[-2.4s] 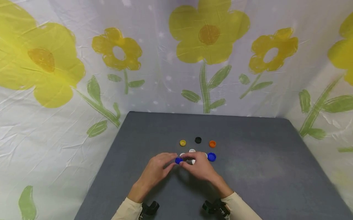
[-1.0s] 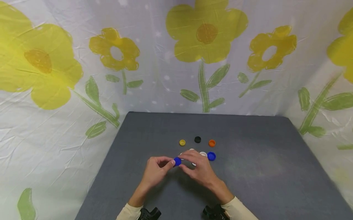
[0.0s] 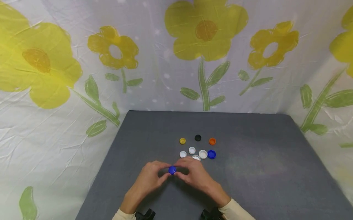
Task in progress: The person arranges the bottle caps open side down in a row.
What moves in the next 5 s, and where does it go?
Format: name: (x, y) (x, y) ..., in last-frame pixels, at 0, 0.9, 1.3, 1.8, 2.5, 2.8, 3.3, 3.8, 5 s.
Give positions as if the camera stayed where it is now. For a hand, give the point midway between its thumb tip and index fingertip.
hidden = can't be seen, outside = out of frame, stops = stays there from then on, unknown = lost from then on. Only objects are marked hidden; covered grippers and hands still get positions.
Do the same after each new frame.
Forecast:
small blue bottle cap: (172, 170) (170, 181) stops
left hand: (168, 170) (166, 181) (167, 181) (167, 181) (165, 164) (168, 156) (172, 151) (175, 152) (179, 155)
right hand: (171, 170) (168, 181) (169, 181) (169, 182) (179, 161) (182, 153) (183, 150) (183, 151) (181, 154)

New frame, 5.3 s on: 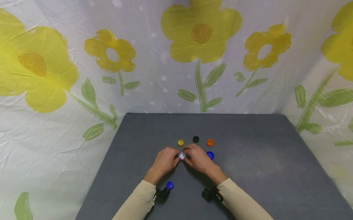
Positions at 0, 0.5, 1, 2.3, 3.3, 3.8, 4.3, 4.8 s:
white bottle cap with green logo: (182, 156) (183, 156) (183, 157) (181, 156) (182, 158) (182, 165) (181, 173) (181, 180)
left hand: (178, 157) (178, 156) (178, 157) (176, 158) (176, 158) (177, 166) (177, 174) (176, 179)
right hand: (180, 156) (180, 155) (180, 156) (180, 155) (180, 159) (180, 165) (179, 173) (179, 179)

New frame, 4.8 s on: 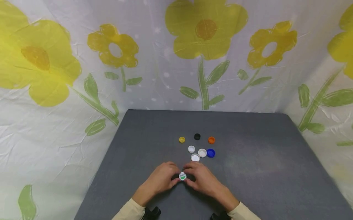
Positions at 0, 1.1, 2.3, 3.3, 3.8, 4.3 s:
left hand: (178, 176) (177, 172) (186, 159) stops
right hand: (180, 176) (184, 173) (193, 156) stops

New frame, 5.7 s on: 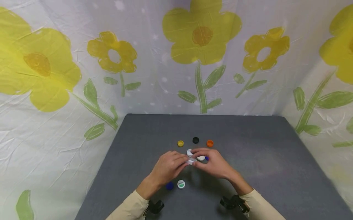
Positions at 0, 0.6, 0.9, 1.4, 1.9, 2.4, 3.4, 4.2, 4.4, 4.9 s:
large white bottle cap: (191, 161) (187, 157) (187, 157) (189, 158) (192, 160) (194, 166) (195, 181) (194, 185) stops
left hand: (186, 162) (181, 157) (181, 157) (183, 158) (187, 160) (189, 166) (189, 183) (187, 186) (187, 186) (183, 176)
right hand: (188, 161) (190, 157) (189, 158) (188, 158) (191, 160) (192, 166) (194, 182) (192, 186) (192, 186) (195, 176)

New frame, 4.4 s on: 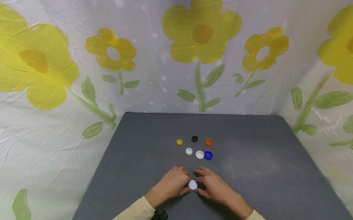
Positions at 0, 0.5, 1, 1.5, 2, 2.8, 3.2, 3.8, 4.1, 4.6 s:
small white bottle cap: (189, 151) (189, 151) (189, 151) (189, 151) (189, 151) (189, 152) (189, 151) (190, 150) (192, 152) (195, 155)
left hand: (186, 185) (182, 175) (179, 161) (180, 155) (181, 153) (182, 152) (183, 151) (184, 152) (186, 154) (188, 156)
right hand: (191, 185) (194, 174) (195, 158) (191, 152) (190, 150) (188, 151) (188, 150) (189, 150) (190, 152) (193, 156)

